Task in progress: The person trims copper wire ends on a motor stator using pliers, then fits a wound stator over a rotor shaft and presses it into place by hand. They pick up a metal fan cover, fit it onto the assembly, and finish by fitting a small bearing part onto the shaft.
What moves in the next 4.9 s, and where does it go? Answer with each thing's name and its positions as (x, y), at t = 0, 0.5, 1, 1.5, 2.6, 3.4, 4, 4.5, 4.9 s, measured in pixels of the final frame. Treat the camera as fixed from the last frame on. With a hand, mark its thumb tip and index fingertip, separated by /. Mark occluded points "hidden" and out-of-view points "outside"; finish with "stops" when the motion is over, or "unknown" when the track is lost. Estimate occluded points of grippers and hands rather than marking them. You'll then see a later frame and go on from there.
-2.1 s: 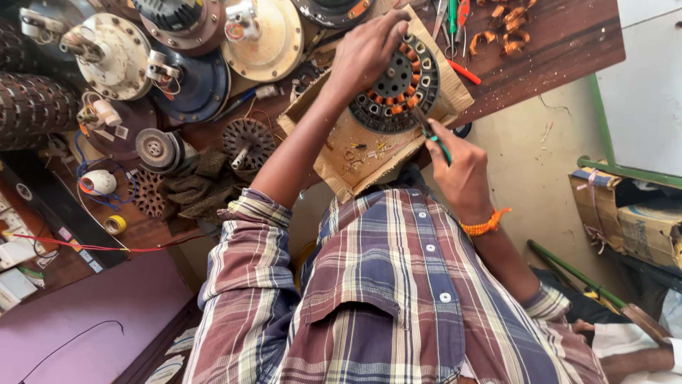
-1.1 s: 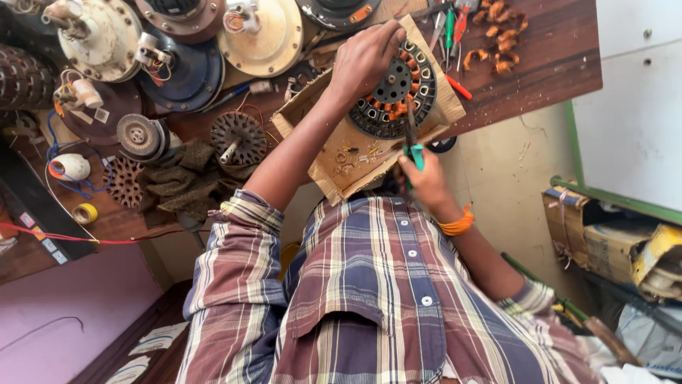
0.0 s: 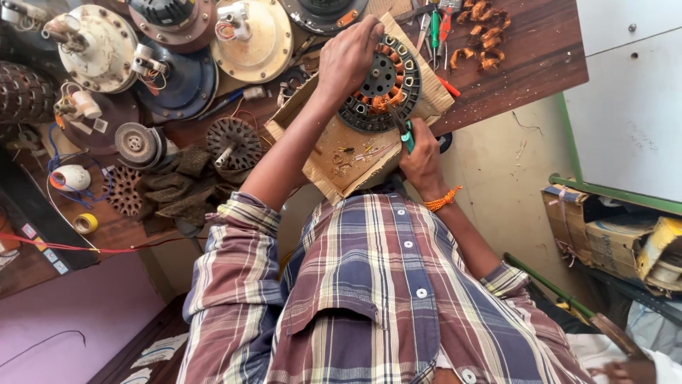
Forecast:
teal-handled pliers: (405, 131) (481, 108) (480, 79) (460, 107) (415, 135) (414, 143) (410, 154) (402, 151) (398, 151)
round copper-wound stator with shaft: (380, 77) (375, 72) (370, 76) (369, 79) (373, 78) (370, 88) (369, 91) (367, 96) (362, 96)
small copper wire coil: (384, 103) (472, 81) hidden hidden hidden hidden hidden hidden hidden
small copper wire coil: hidden hidden hidden hidden (389, 114) (389, 114) (389, 114) (386, 124) (379, 123)
left hand: (380, 27)/(373, 30) (376, 23)/(368, 23) (354, 107)/(397, 37) (377, 110)/(370, 35) (336, 44)/(341, 37) (367, 43)/(368, 31) (373, 28)/(363, 40) (372, 43)/(366, 44) (368, 44)/(362, 44)
right hand: (405, 133)/(409, 128) (472, 107)/(469, 113) (467, 59)/(478, 64) (453, 87)/(457, 87) (422, 142)/(424, 126) (417, 150)/(421, 135) (411, 160)/(415, 144) (404, 158)/(406, 142) (405, 160)/(407, 146)

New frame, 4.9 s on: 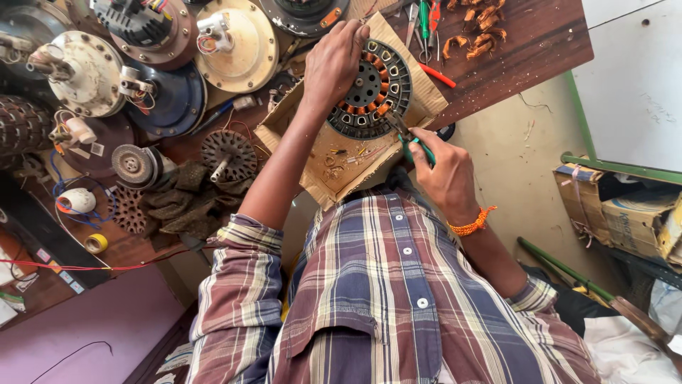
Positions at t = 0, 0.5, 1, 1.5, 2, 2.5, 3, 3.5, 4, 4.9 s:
teal-handled pliers: (409, 138) (412, 137) (410, 132) (404, 137) (405, 128) (502, 116) (502, 23) (465, 46) (460, 122) (456, 185)
round copper-wound stator with shaft: (364, 84) (369, 83) (368, 79) (369, 75) (373, 73) (359, 81) stops
small copper wire coil: (383, 110) (383, 107) (385, 103) (388, 102) (391, 101) (523, 85) outside hidden hidden hidden
left hand: (367, 29)/(361, 30) (365, 28)/(359, 29) (365, 22)/(359, 27) (365, 15)/(359, 24) (369, 15)/(360, 22) (342, 5)/(346, 8) (294, 102)/(300, 103) (276, 104)/(281, 103) (211, 40)/(224, 30) (229, 49)/(248, 50)
right hand: (417, 146)/(418, 132) (416, 145)/(421, 129) (415, 135)/(421, 130) (405, 144)/(383, 143) (404, 130)/(409, 112) (484, 113)/(484, 114) (494, 22)/(504, 25) (473, 62)/(461, 40) (455, 132)/(451, 119) (448, 206)/(447, 165)

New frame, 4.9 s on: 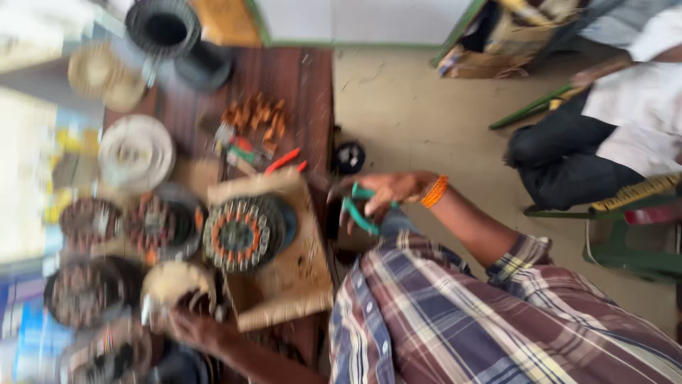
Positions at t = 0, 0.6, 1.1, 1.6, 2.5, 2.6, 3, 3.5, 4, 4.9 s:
teal-handled pliers: (355, 201) (440, 187) (456, 159) (470, 133) (431, 101) (427, 98) (410, 85) (321, 110) (308, 119) (295, 106)
small copper wire coil: hidden hidden hidden hidden hidden hidden (402, 69) (290, 97) (281, 120) hidden
left hand: (167, 311)/(179, 296) (248, 303)/(260, 290) (362, 204)/(361, 201) (331, 115)/(325, 109) (329, 136)/(317, 122) (331, 132)/(320, 119) (363, 115)/(363, 102) (346, 251)/(335, 243) (291, 313)/(292, 285) (291, 292)/(268, 308)
right hand: (367, 215)/(337, 199) (439, 196)/(431, 176) (488, 270)/(489, 255) (464, 136)/(462, 124) unknown

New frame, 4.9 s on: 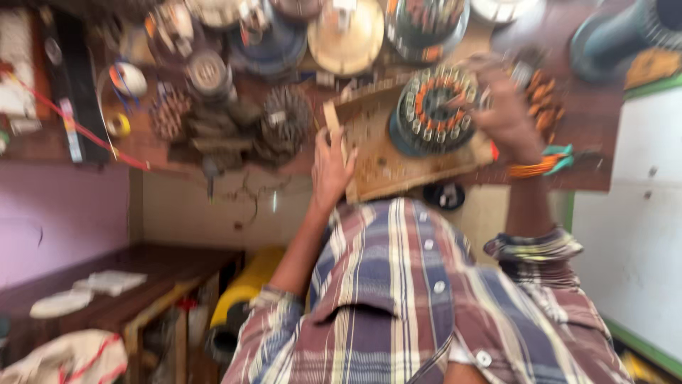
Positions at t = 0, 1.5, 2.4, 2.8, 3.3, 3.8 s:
round copper-wound stator with shaft: (443, 102) (509, 128) (572, 219) (536, 166) (487, 138) (484, 137)
shallow cardboard tray: (407, 139) (420, 146) (422, 151) stops
blue plastic spool: (420, 129) (450, 139) stops
left hand: (356, 150)/(341, 127) (372, 155)/(371, 121) (395, 94)/(407, 99) (365, 99)/(372, 102) (347, 129)/(342, 115) (358, 113)/(356, 110)
right hand: (454, 106)/(463, 70) (532, 147)/(574, 90) (657, 261)/(650, 196) (593, 203)/(586, 143) (491, 164)/(523, 112) (485, 168)/(520, 119)

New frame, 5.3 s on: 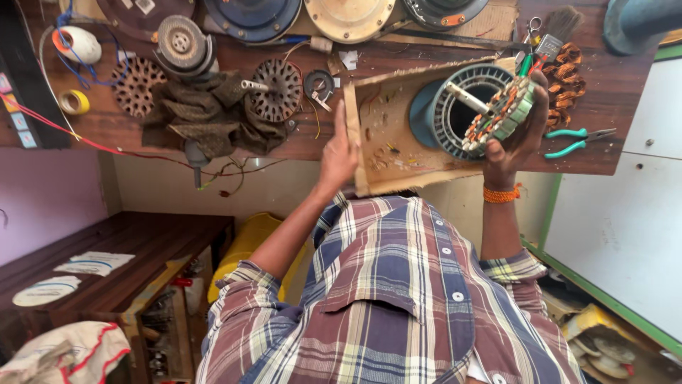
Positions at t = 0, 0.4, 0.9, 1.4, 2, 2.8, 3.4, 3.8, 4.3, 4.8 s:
round copper-wound stator with shaft: (501, 115) (501, 99) (485, 96) (475, 95) (477, 92) (476, 92) (474, 93) (467, 94) (464, 92) (472, 92)
green-handled screwdriver: (525, 65) (525, 65) (525, 65) (525, 65) (525, 65) (525, 65) (525, 65) (525, 65) (524, 57) (563, 106)
shallow cardboard tray: (428, 127) (425, 106) stops
left hand: (360, 141)/(338, 99) (364, 94)/(360, 60) (478, 144)/(480, 74) (468, 121)/(473, 52) (467, 121)/(479, 50) (466, 109)/(471, 49) (462, 100)/(454, 60) (469, 109)/(455, 62) (400, 91)/(412, 76) (449, 105)/(436, 65)
right hand: (489, 143)/(538, 84) (479, 131)/(517, 62) (508, 119)/(507, 109) (477, 92)/(488, 81) (486, 126)/(491, 87) (486, 140)/(488, 81) (526, 127)/(528, 109) (530, 118)/(525, 111) (509, 70)/(521, 29) (585, 104)/(558, 92)

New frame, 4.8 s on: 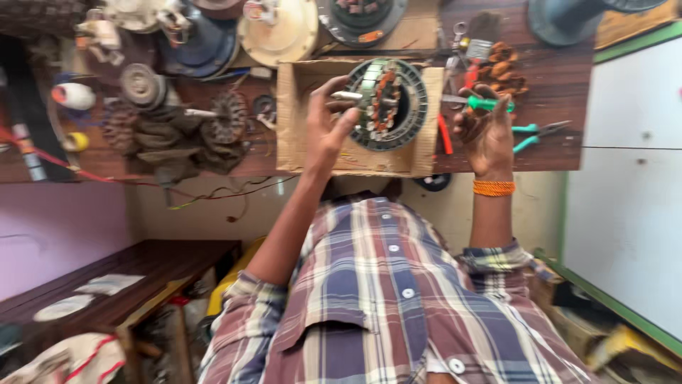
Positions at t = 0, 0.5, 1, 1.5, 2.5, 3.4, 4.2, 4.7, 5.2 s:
green-handled screwdriver: (481, 103) (471, 128) (431, 114) (428, 115) (442, 108) (426, 112) (438, 122) (433, 127) (438, 122)
left hand: (357, 113)/(343, 79) (380, 118)/(375, 61) (379, 135)/(386, 52) (367, 139)/(389, 65) (368, 118)/(373, 91) (368, 105)/(370, 93) (370, 132)/(363, 105) (382, 125)/(371, 86) (380, 115)/(368, 83)
right hand: (513, 100)/(488, 92) (454, 121)/(452, 109) (423, 104)/(439, 99) (409, 107)/(428, 103) (433, 105)/(444, 100) (405, 106)/(421, 107) (420, 123)/(444, 112) (422, 127)/(438, 115) (425, 121)/(439, 111)

